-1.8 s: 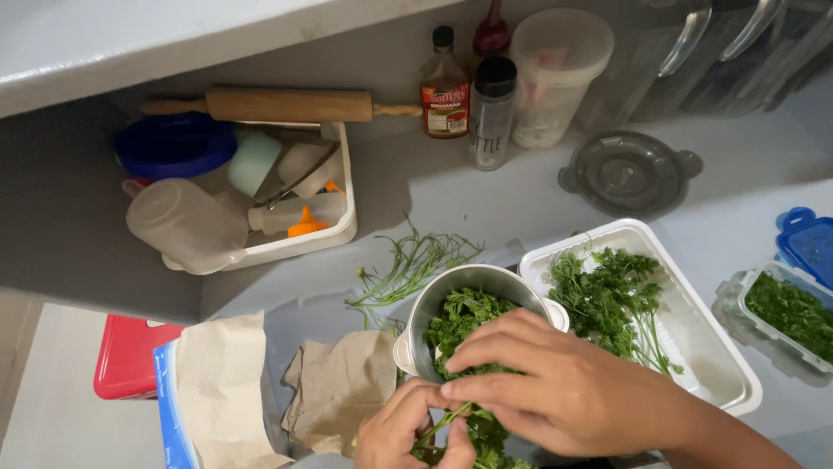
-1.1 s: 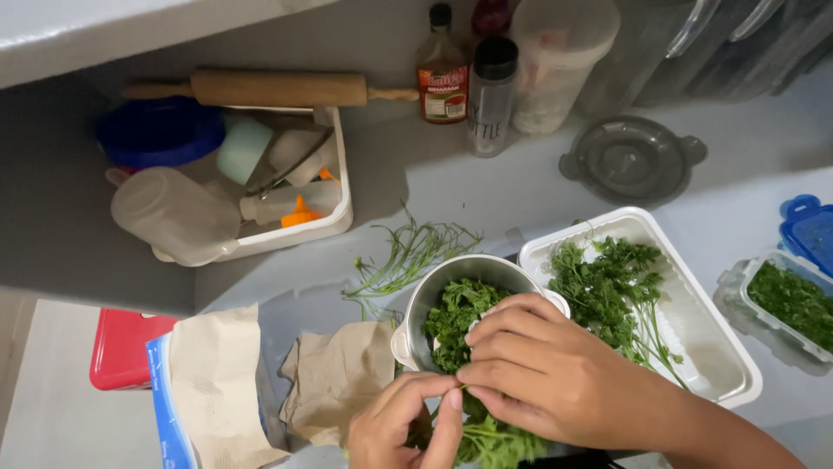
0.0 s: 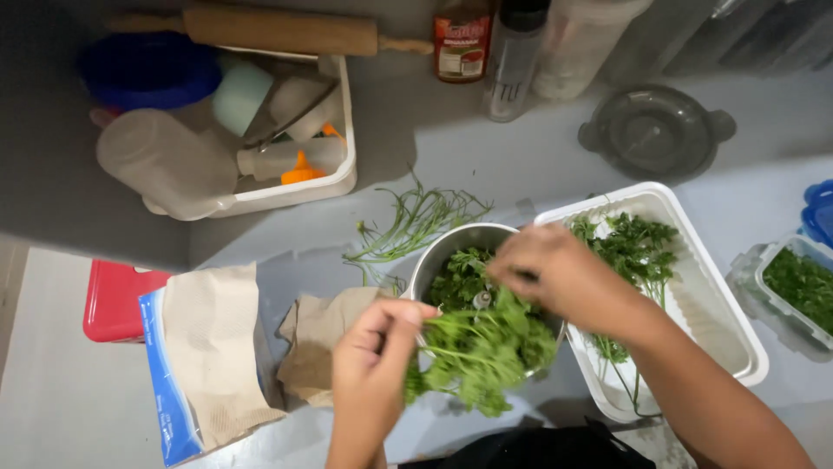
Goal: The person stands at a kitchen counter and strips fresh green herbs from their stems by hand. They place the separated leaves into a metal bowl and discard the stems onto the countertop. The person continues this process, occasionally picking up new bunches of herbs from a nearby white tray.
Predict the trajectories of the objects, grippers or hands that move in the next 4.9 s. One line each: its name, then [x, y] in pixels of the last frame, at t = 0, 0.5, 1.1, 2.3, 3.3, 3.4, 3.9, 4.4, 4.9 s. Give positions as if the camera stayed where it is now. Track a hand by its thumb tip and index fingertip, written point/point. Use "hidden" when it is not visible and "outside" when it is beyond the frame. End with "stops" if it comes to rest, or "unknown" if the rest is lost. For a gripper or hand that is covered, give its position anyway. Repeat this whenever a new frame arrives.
leafy green parsley sprig: [475, 354] [442, 278] [436, 271] [429, 270] [422, 273] [427, 278] [461, 280] [464, 282] [461, 288]
left hand: [411, 313]/[424, 321] [383, 285]/[408, 271] [451, 329]/[446, 300] [441, 334]/[431, 318] [425, 342]/[423, 332] [415, 341]/[432, 333] [468, 329]/[463, 321] [467, 330]/[473, 323] [447, 334]/[444, 328]
right hand: [505, 280]/[494, 280] [467, 355]/[455, 353] [474, 326]/[462, 320] [479, 334]/[472, 311] [483, 328]/[471, 318] [478, 320]/[476, 307] [482, 334]/[468, 314] [484, 338]/[495, 332] [523, 283]/[510, 262]

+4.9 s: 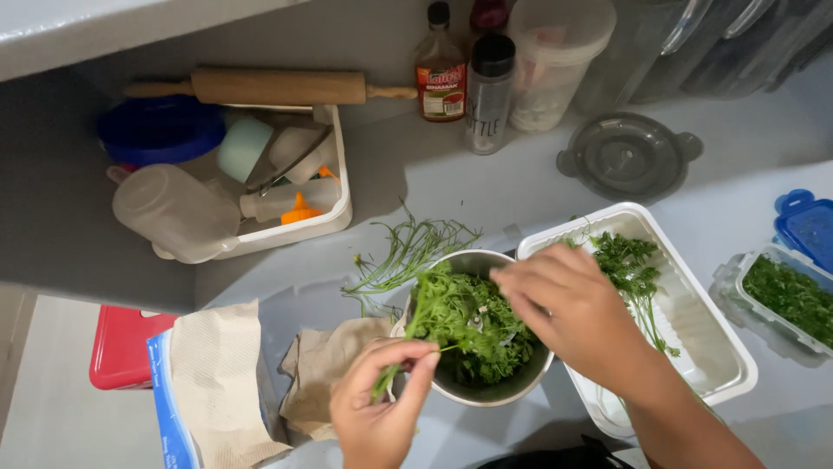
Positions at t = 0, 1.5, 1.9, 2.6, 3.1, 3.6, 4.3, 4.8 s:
leafy green parsley sprig: [445, 313] [432, 304] [444, 304] [437, 298] [381, 293] [429, 292] [458, 304] [427, 331]
left hand: [434, 357]/[430, 351] [446, 357]/[433, 358] [441, 360]/[450, 358] [437, 354]/[441, 352] [405, 368]/[403, 376] [443, 449]/[438, 437] [415, 354]/[414, 322] [427, 357]/[390, 324]
right hand: [505, 305]/[492, 285] [457, 360]/[447, 352] [459, 357]/[460, 359] [457, 353]/[453, 345] [496, 348]/[480, 307] [447, 331]/[439, 323] [439, 366]/[436, 351] [466, 352]/[466, 346]

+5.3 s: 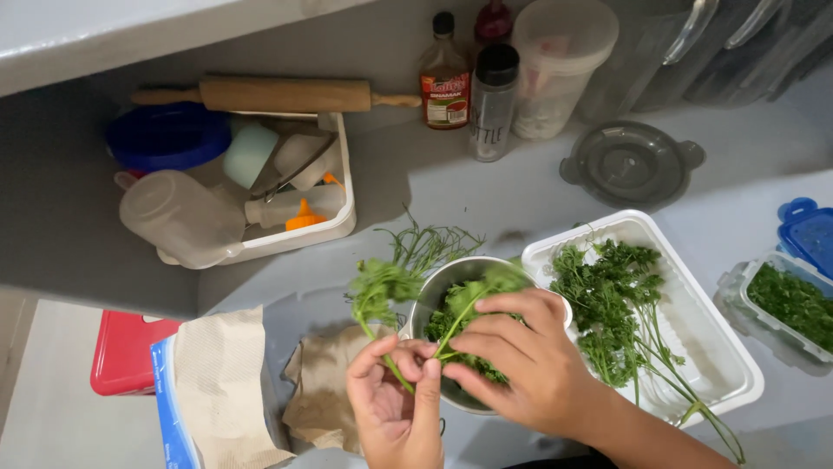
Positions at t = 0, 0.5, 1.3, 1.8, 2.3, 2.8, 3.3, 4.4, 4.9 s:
leafy green parsley sprig: [423, 319] [409, 322] [415, 322] [434, 294] [446, 300] [402, 335] [384, 335] [395, 328] [405, 333]
left hand: [431, 366]/[397, 342] [442, 366]/[411, 349] [452, 377]/[433, 378] [453, 374]/[426, 388] [452, 362]/[428, 372] [422, 382]/[403, 384] [433, 365]/[416, 335] [431, 350]/[436, 349] [411, 359]/[417, 350]
right hand: [449, 365]/[458, 353] [455, 363]/[454, 362] [470, 387]/[463, 372] [471, 375]/[465, 368] [475, 345]/[466, 353] [510, 329]/[491, 292] [460, 334]/[433, 332] [450, 351]/[445, 340] [495, 377]/[481, 333]

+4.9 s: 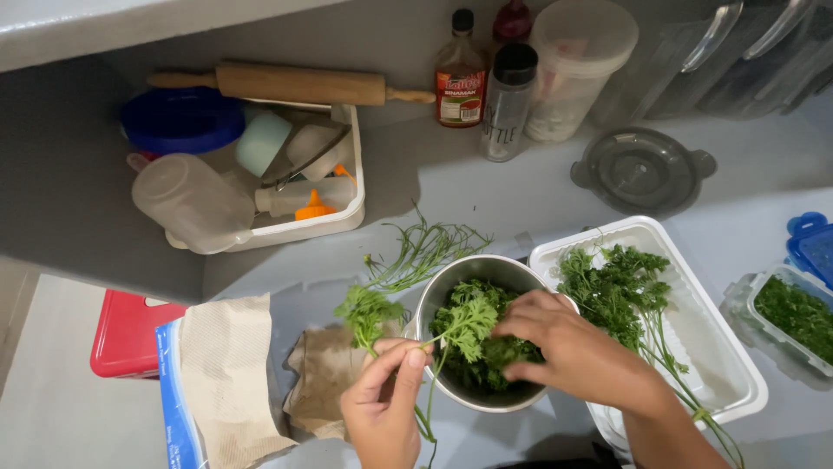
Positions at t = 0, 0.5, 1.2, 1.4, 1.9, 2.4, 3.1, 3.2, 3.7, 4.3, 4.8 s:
leafy green parsley sprig: [416, 328] [430, 327] [434, 320] [432, 323] [433, 318] [401, 324] [385, 320] [392, 321] [454, 350] [438, 362] [442, 337]
left hand: [421, 354]/[428, 346] [462, 369]/[457, 351] [454, 346]/[459, 359] [457, 349]/[462, 354] [464, 355]/[470, 356] [446, 350]/[451, 349] [458, 376]/[463, 382] [469, 400]/[472, 413] [473, 395]/[438, 341] [433, 348]/[461, 325] [443, 352]/[461, 319]
right hand: [503, 377]/[490, 332] [475, 362]/[459, 353] [473, 362]/[467, 317] [477, 361]/[482, 306] [480, 360]/[483, 307] [500, 360]/[484, 306] [506, 323]/[496, 276] [491, 337]/[487, 264] [491, 334]/[462, 328] [501, 414]/[510, 406] [462, 387]/[469, 334]

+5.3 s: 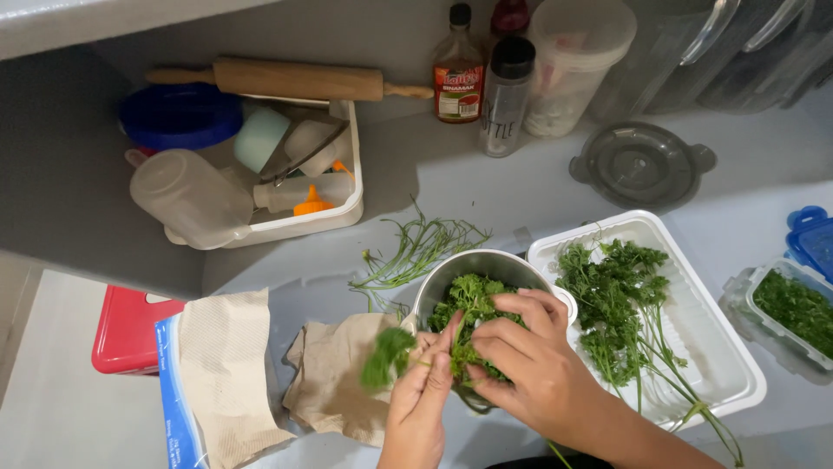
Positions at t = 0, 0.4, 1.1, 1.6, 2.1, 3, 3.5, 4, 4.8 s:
leafy green parsley sprig: [440, 347] [451, 348] [428, 364] [447, 373] [414, 353] [446, 342] [401, 347] [392, 346] [388, 351]
left hand: [444, 356]/[456, 317] [459, 361]/[471, 365] [433, 361]/[432, 357] [435, 361]/[433, 354] [419, 346]/[420, 339] [422, 355]/[414, 347] [458, 373]/[429, 382] [452, 365]/[421, 397] [448, 365]/[421, 411]
right hand: [469, 361]/[481, 357] [480, 350]/[482, 351] [507, 330]/[502, 293] [447, 348]/[443, 342] [527, 333]/[527, 326] [464, 366]/[461, 338] [479, 362]/[460, 351] [465, 377]/[465, 353] [475, 359]/[456, 331]

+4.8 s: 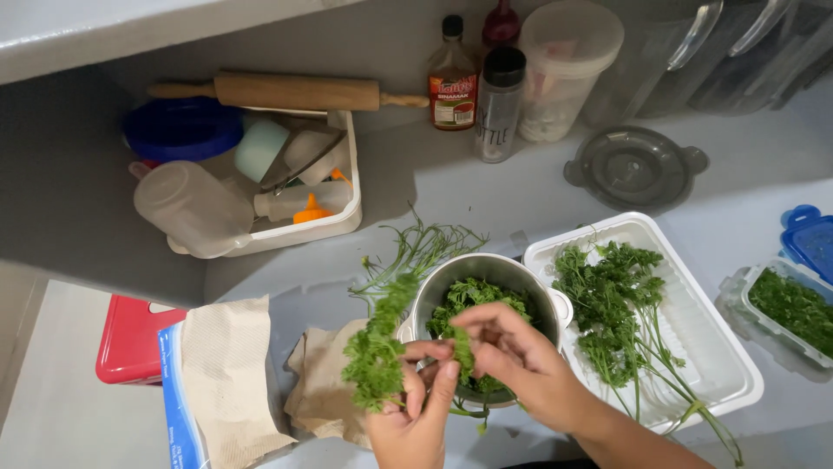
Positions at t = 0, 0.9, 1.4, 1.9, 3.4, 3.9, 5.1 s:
leafy green parsley sprig: [388, 352] [417, 350] [437, 395] [388, 395] [391, 300] [438, 365] [467, 384]
left hand: [447, 366]/[421, 411] [448, 366]/[430, 398] [426, 360]/[443, 355] [454, 363]/[447, 368] [396, 326]/[400, 319] [440, 364]/[438, 349] [450, 374]/[447, 368]
right hand: [473, 358]/[454, 332] [473, 366]/[472, 352] [472, 352]/[474, 349] [490, 343]/[474, 292] [487, 334]/[467, 305] [435, 359]/[422, 344] [453, 362]/[439, 362]

